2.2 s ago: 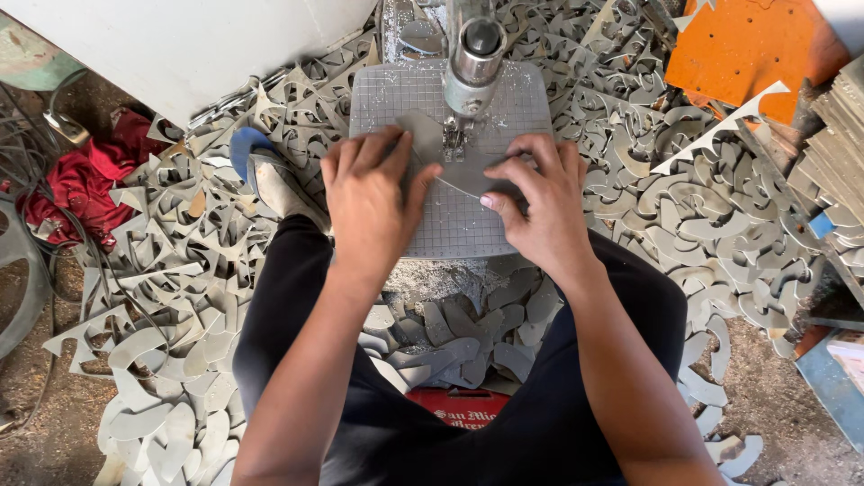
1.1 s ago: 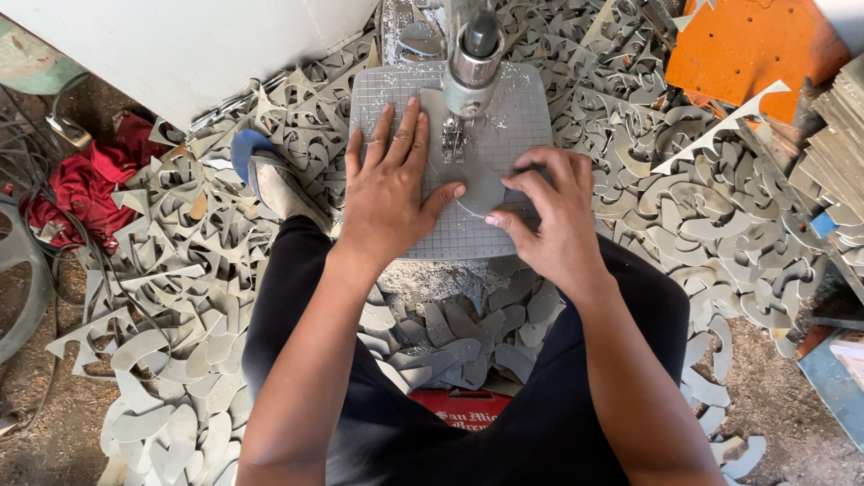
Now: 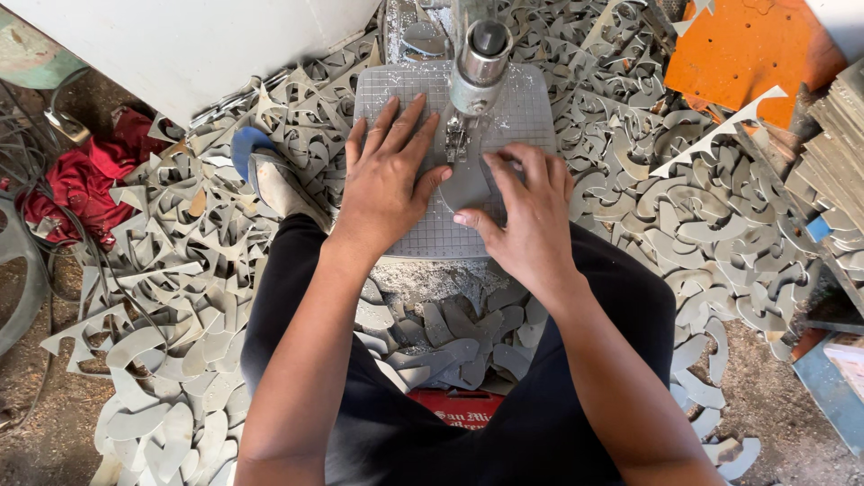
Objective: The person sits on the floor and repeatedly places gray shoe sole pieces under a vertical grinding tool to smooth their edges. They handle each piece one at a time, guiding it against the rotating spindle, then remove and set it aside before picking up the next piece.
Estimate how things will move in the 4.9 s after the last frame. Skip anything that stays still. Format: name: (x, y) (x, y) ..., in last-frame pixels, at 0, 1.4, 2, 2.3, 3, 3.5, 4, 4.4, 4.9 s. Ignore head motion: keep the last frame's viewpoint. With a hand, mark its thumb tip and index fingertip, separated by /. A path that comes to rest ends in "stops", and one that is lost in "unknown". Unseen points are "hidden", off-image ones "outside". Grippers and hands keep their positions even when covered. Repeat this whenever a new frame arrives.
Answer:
gray sole piece: (459, 159) (601, 201) (612, 197) (614, 186) (636, 162) (643, 153) (656, 145) (663, 138) (658, 134)
left hand: (456, 168)/(440, 108) (600, 284)/(578, 157) (596, 289)/(579, 171) (594, 276)/(579, 170) (588, 260)/(582, 174) (588, 250)/(584, 167) (586, 244)/(592, 171) (584, 236)/(590, 172) (590, 216)/(598, 156)
right hand: (458, 218)/(492, 158) (611, 299)/(627, 198) (618, 308)/(641, 204) (614, 299)/(640, 199) (617, 297)/(646, 202) (614, 288)/(640, 196) (615, 284)/(642, 189) (613, 280)/(641, 188) (602, 262)/(632, 179)

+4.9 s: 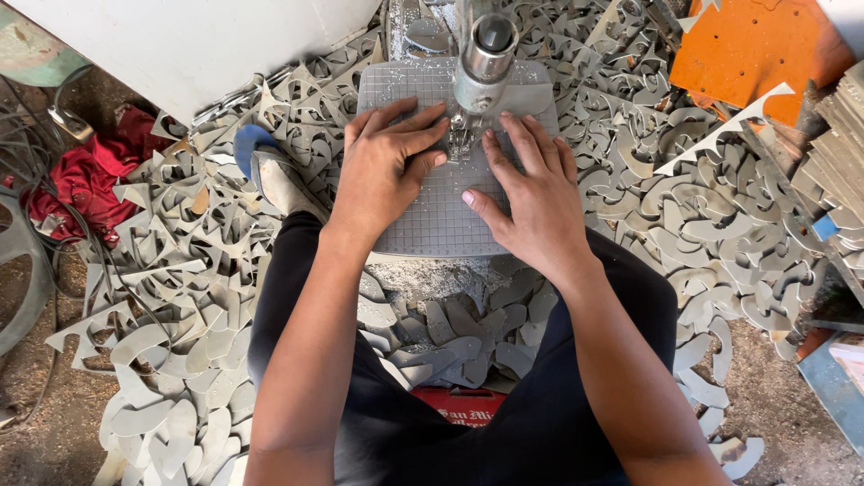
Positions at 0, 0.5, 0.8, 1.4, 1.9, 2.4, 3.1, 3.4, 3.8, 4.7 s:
gray sole piece: (491, 107) (500, 102) (501, 96) (413, 97) (398, 169) hidden hidden hidden hidden hidden
gray sole piece: hidden hidden hidden hidden hidden hidden hidden hidden (501, 238) (574, 194)
curved gray cutout: hidden hidden hidden (499, 165) (452, 198) (697, 215) hidden hidden hidden hidden
left hand: (449, 157)/(452, 119) (447, 155)/(450, 115) (442, 150)/(448, 112) (415, 179)/(390, 145) (422, 273)/(420, 250) (463, 289)/(464, 260) (481, 355)/(480, 319) (499, 346)/(496, 323) (481, 228)/(486, 216) (566, 306)/(569, 213)
right hand: (467, 192)/(491, 139) (471, 193)/(496, 137) (470, 187)/(494, 128) (515, 200)/(521, 186) (474, 270)/(474, 215) (712, 278)/(726, 217) (514, 304)/(520, 285) (514, 288)/(514, 262) (592, 177)/(587, 171) (549, 234)/(556, 221)

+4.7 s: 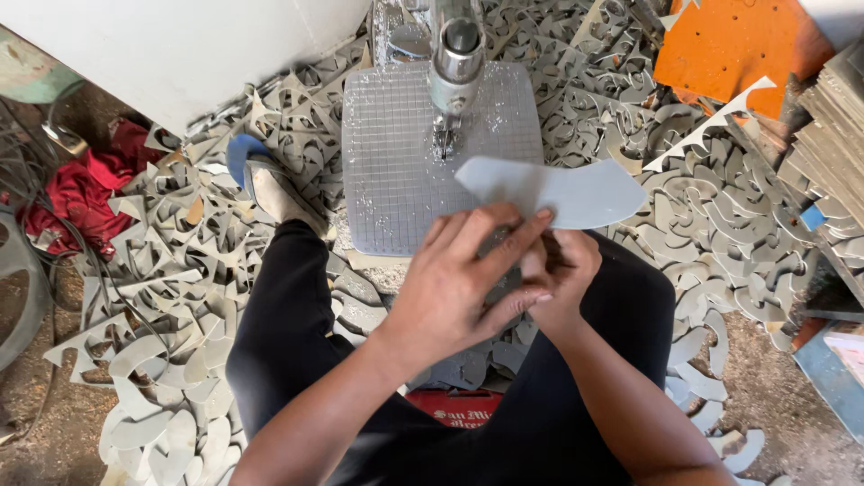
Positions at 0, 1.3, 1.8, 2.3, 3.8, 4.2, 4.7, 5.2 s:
gray sole piece: (553, 193) (465, 176) (462, 173) (459, 171) (455, 166) stops
left hand: (548, 302)/(547, 212) (434, 210)/(425, 186) (427, 201)/(421, 178) (427, 197)/(420, 174) (416, 180)/(417, 152) (414, 177)/(413, 145) (411, 168)/(395, 139) (433, 180)/(393, 133)
right hand: (533, 234)/(540, 221) (499, 192)/(501, 161) (492, 189)/(497, 157) (492, 187)/(499, 158) (478, 191)/(500, 172) (475, 195)/(498, 179) (497, 188)/(496, 174) (486, 197)/(493, 182)

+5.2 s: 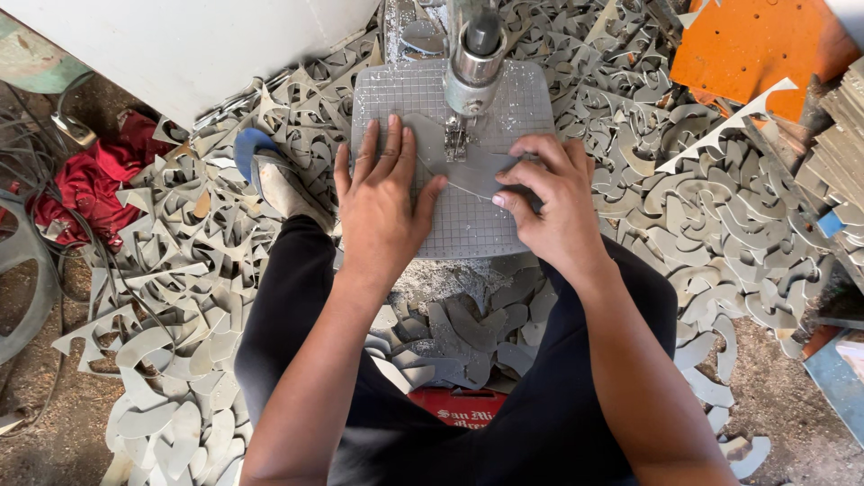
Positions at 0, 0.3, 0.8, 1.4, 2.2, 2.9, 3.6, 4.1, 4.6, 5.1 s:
gray sole piece: (462, 165) (460, 166) (461, 165) (466, 164) (464, 167) (461, 171) (457, 169) (457, 162) (457, 157) (456, 148)
left hand: (443, 180)/(403, 131) (478, 191)/(403, 123) (459, 182)/(414, 106) (462, 190)/(427, 126) (447, 172)/(445, 114) (466, 211)/(440, 145) (468, 205)/(430, 147) (462, 200)/(432, 142) (459, 193)/(430, 137) (457, 189)/(428, 137)
right hand: (497, 199)/(505, 183) (489, 203)/(511, 155) (474, 211)/(506, 177) (471, 217)/(500, 181) (451, 218)/(486, 191) (467, 221)/(486, 170) (499, 185)/(480, 140) stops

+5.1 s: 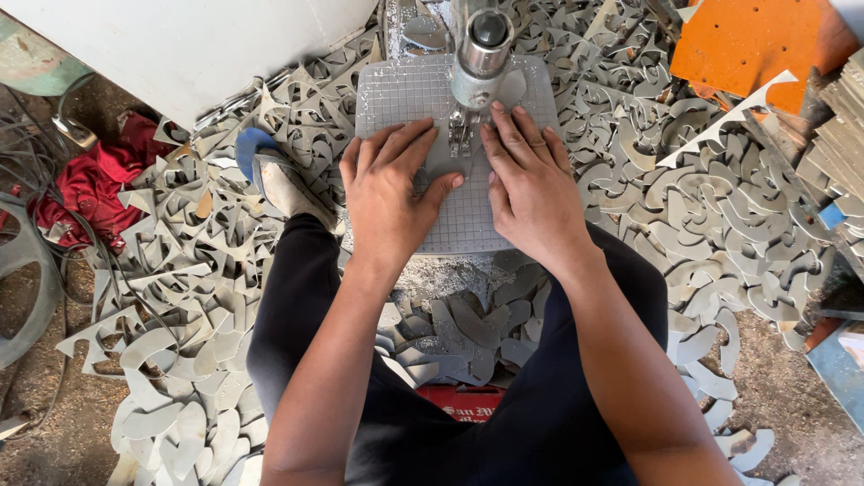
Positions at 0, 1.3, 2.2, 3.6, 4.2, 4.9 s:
gray sole piece: (459, 143) (464, 127) (467, 119) (468, 109) (456, 97) (413, 160)
left hand: (461, 184)/(431, 132) (455, 173)/(429, 126) (453, 170)/(425, 127) (442, 153)/(437, 114) (439, 111)/(434, 84) (446, 250)/(431, 237)
right hand: (499, 177)/(487, 131) (499, 174)/(492, 126) (498, 170)/(495, 126) (498, 167)/(497, 125) (498, 153)/(497, 111) (499, 228)/(501, 190)

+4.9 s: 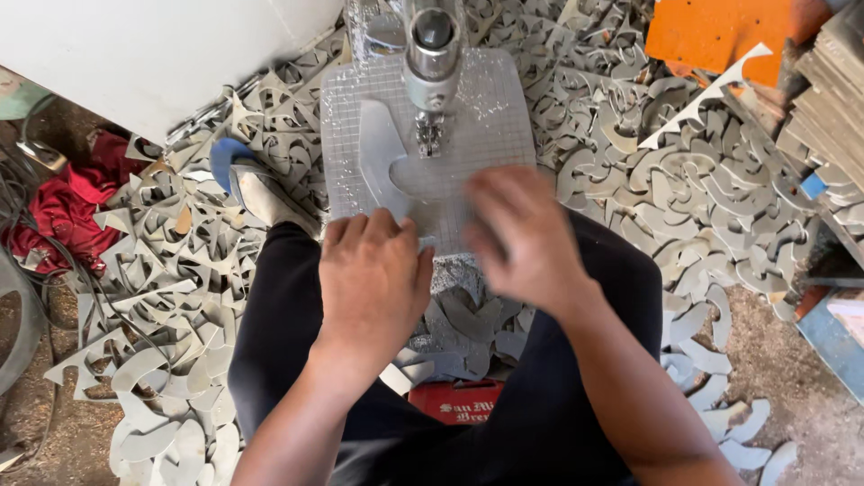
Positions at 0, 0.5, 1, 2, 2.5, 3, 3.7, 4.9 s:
gray sole piece: hidden hidden hidden hidden (450, 211) (466, 202) (524, 244) (463, 189)
curved gray cutout: (439, 178) (568, 192) hidden hidden hidden hidden hidden hidden
left hand: (423, 251)/(407, 239) (469, 286)/(470, 272) (469, 320)/(474, 311) (489, 337)/(479, 324) (436, 215)/(423, 184) (427, 233)/(411, 194) (476, 234)/(461, 197) (449, 217)/(411, 173)
right hand: (476, 224)/(475, 186) (619, 234)/(602, 206) (507, 316)/(515, 307) (514, 283)/(512, 288) (468, 224)/(474, 179) (520, 177)/(529, 145) (505, 225)/(520, 178) (491, 221)/(486, 191)

